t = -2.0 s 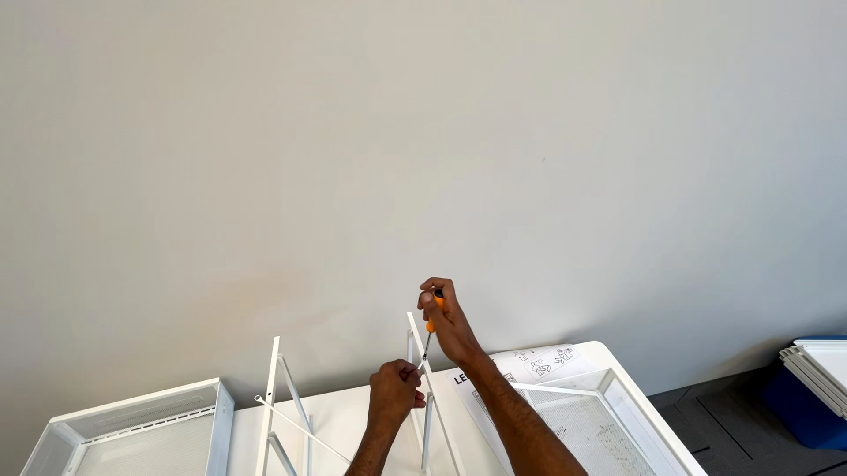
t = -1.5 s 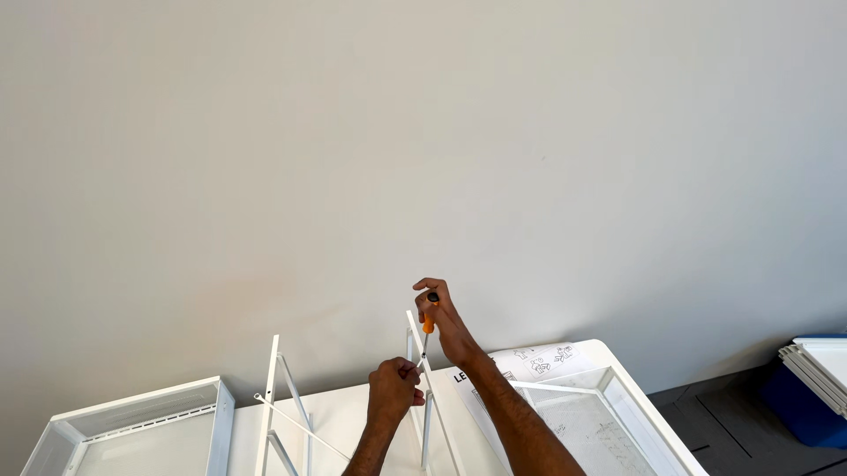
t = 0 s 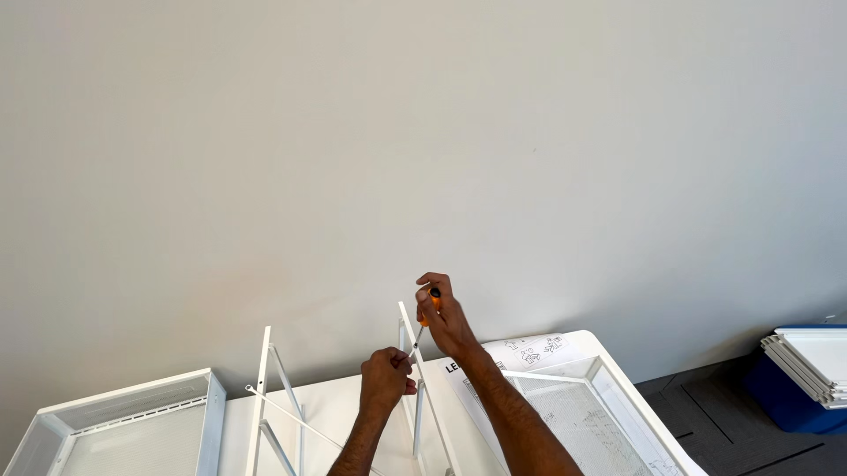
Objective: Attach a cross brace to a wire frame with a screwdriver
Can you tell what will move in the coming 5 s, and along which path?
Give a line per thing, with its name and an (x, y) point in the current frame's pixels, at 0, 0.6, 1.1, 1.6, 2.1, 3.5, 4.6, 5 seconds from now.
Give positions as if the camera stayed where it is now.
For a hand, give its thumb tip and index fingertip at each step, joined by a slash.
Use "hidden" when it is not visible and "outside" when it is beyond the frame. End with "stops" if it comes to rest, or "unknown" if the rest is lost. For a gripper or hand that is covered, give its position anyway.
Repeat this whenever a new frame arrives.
right hand: (417, 294)/(420, 285) (414, 298)/(415, 291) (411, 301)/(416, 289) (413, 300)/(407, 288) (415, 301)/(410, 288) (412, 297)/(412, 280) (412, 307)/(415, 288) (436, 308)/(409, 285)

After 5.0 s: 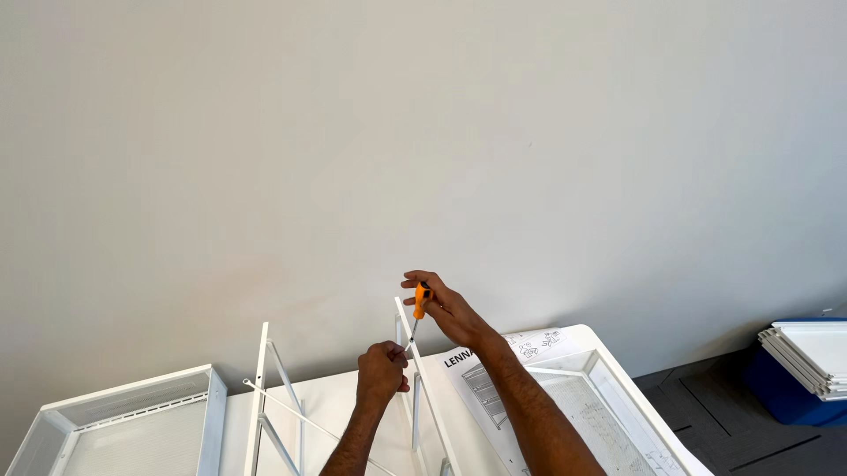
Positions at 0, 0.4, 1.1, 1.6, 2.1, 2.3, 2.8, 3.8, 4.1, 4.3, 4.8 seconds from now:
orange-handled screwdriver: (418, 309) (414, 307) (412, 309) (413, 309) (419, 310) (420, 310) (417, 310) (549, 449) outside outside outside
left hand: (400, 357)/(407, 359) (400, 356)/(406, 359) (399, 358)/(405, 358) (398, 357)/(405, 358) (398, 358)/(406, 360) (398, 356)/(406, 359) (402, 358)/(402, 355) outside outside outside outside
right hand: (431, 303)/(405, 280) (402, 303)/(414, 294) (402, 298)/(406, 286) (410, 301)/(406, 291) (421, 293)/(411, 282) (421, 300)/(412, 285) (417, 300)/(411, 276) (585, 442)/(574, 432) outside outside outside

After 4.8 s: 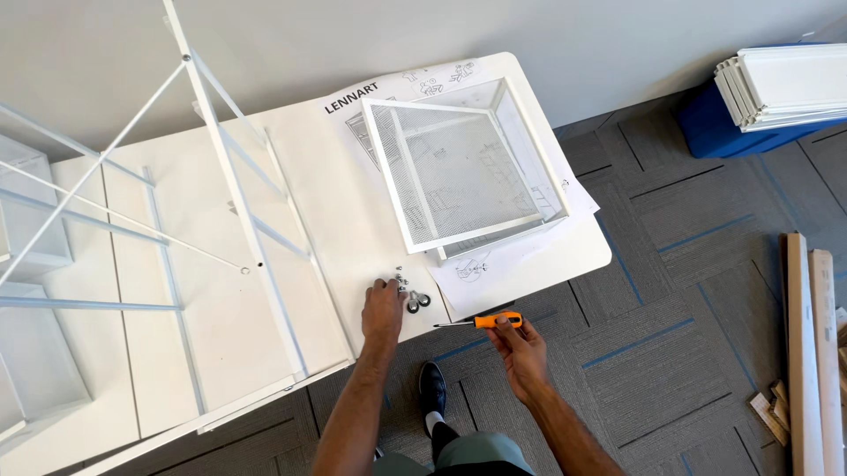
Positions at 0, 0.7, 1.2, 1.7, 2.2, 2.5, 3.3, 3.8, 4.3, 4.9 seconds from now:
orange-handled screwdriver: (483, 321) (436, 362) outside (340, 449) (371, 290) (350, 280) (332, 237) (234, 252) (228, 255) (198, 252)
white X-shaped cross brace: (70, 194) (70, 194) (70, 194) (70, 194) (70, 194) (66, 194) (70, 197) (54, 206) (48, 205) (44, 208)
small metal screw: hidden (368, 370) outside outside (336, 284) (319, 279) (254, 275) (192, 303) (190, 302) (183, 306)
left hand: (407, 294)/(394, 284) (352, 378)/(356, 362) outside outside (210, 271)/(218, 240) (221, 250)/(241, 243) (255, 252)/(254, 254) (253, 258)/(253, 261) stops
right hand: (501, 322)/(500, 314) (462, 365)/(457, 349) outside/(360, 470) (367, 456)/(344, 439) (401, 296)/(384, 286) (378, 282)/(360, 272) (358, 224)/(368, 195) (234, 250)/(239, 210) (224, 254)/(229, 214) (189, 260)/(177, 218)

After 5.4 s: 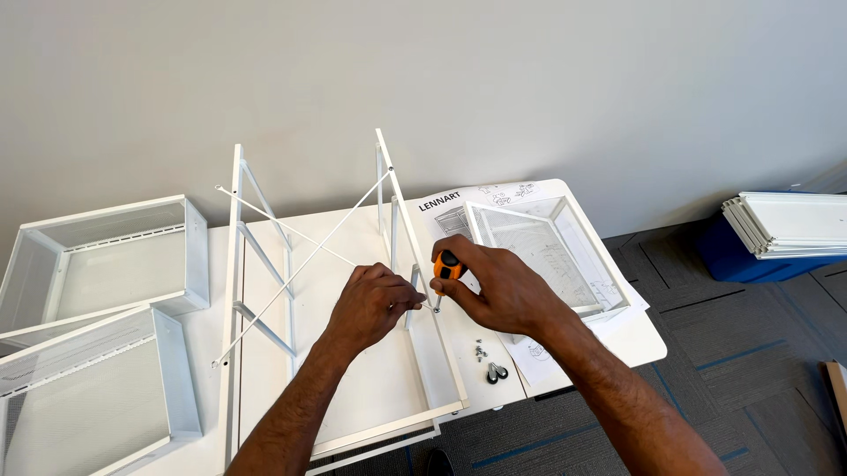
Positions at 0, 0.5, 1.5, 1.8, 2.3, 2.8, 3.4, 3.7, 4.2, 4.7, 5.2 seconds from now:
orange-handled screwdriver: (443, 278) (452, 274) (443, 278) (447, 268) (446, 278) (452, 279) (448, 283) (460, 270) (454, 277) (438, 277) (460, 275)
left hand: (411, 302)/(414, 309) (416, 304)/(415, 309) (439, 290)/(444, 276) (453, 288)/(447, 268) (445, 291)/(452, 281) (444, 290)/(445, 254) (438, 289)/(432, 252) (461, 295)/(441, 247) (465, 305)/(444, 257) (437, 292)/(424, 236) (457, 297)/(439, 237)
right hand: (437, 283)/(432, 255) (442, 283)/(447, 256) (452, 267)/(430, 243) (433, 273)/(446, 238) (457, 270)/(430, 248) (461, 278)/(433, 270) (463, 281)/(441, 280) (444, 280)/(461, 256) (444, 290)/(455, 266) (453, 276)/(422, 261) (443, 284)/(455, 241)

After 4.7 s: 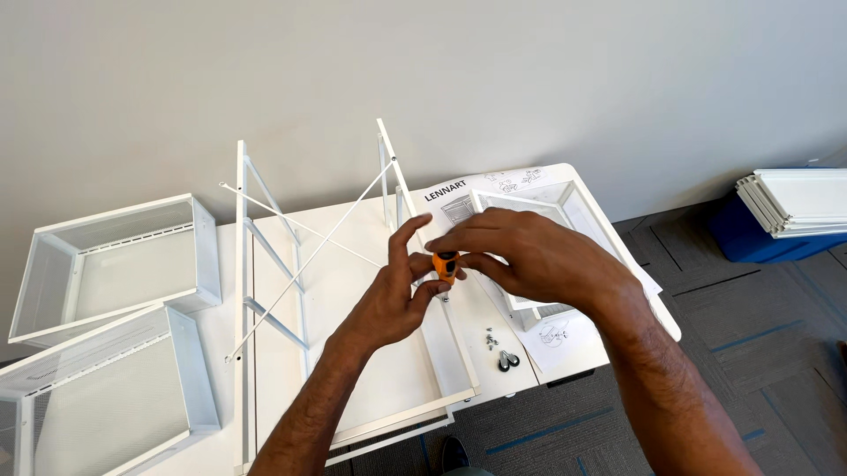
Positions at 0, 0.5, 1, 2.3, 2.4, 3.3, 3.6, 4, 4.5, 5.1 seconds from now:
orange-handled screwdriver: (445, 270) (467, 266) (467, 260) (458, 263) (457, 271) (461, 261) (552, 268) (569, 386) (584, 407) (574, 389)
left hand: (444, 284)/(429, 228) (465, 289)/(444, 229) (470, 294)/(448, 226) (463, 283)/(448, 219) (461, 285)/(445, 218) (474, 286)/(452, 222) (464, 340)/(454, 324) (491, 393)/(491, 389) (490, 354)/(478, 352) (488, 404)/(485, 388)
right hand: (459, 268)/(428, 254) (450, 277)/(460, 232) (449, 271)/(470, 253) (450, 274)/(463, 251) (454, 281)/(429, 257) (475, 266)/(458, 226) (573, 267)/(580, 226) (598, 387)/(590, 375) (601, 404)/(601, 389) (590, 391)/(597, 366)

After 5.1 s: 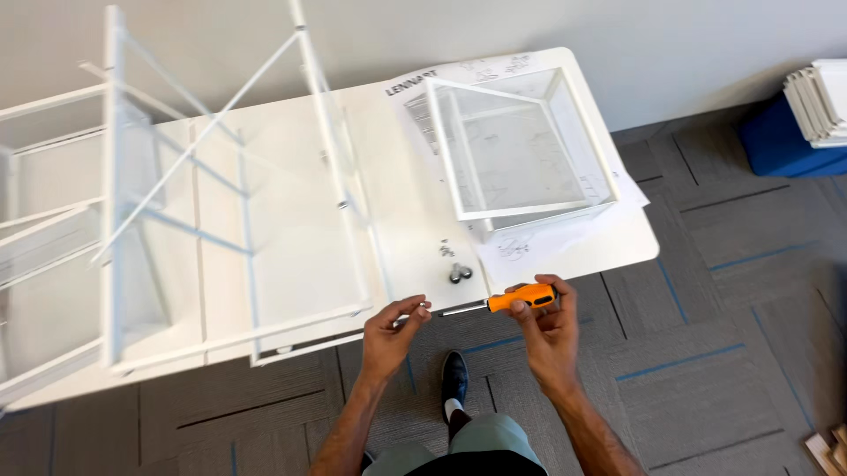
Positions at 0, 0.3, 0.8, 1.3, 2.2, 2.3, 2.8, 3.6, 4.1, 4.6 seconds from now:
orange-handled screwdriver: (503, 301) (413, 364) (278, 474) (315, 372) (296, 238) (282, 227) (323, 187) (179, 186) (141, 162) (261, 187)
white X-shaped cross brace: (216, 119) (216, 119) (216, 119) (216, 119) (216, 119) (216, 119) (216, 119) (216, 119) (198, 126) (173, 125)
small metal screw: (426, 305) (347, 375) outside (244, 405) (236, 254) (225, 239) (273, 183) (99, 237) (72, 203) (191, 206)
left hand: (421, 312)/(422, 297) (350, 385)/(348, 367) outside (207, 468)/(205, 424) (124, 325)/(140, 314) (89, 346)/(106, 335) (260, 274)/(247, 236) (247, 229)/(209, 184) (239, 229)/(214, 189) (90, 272)/(69, 252)
right hand: (518, 305)/(534, 279) (434, 372)/(457, 338) outside/(325, 452) (334, 384)/(339, 351) (315, 234)/(331, 208) (299, 228)/(316, 205) (331, 187)/(358, 171) (194, 174)/(220, 122) (148, 159)/(170, 108) (270, 183)/(303, 148)

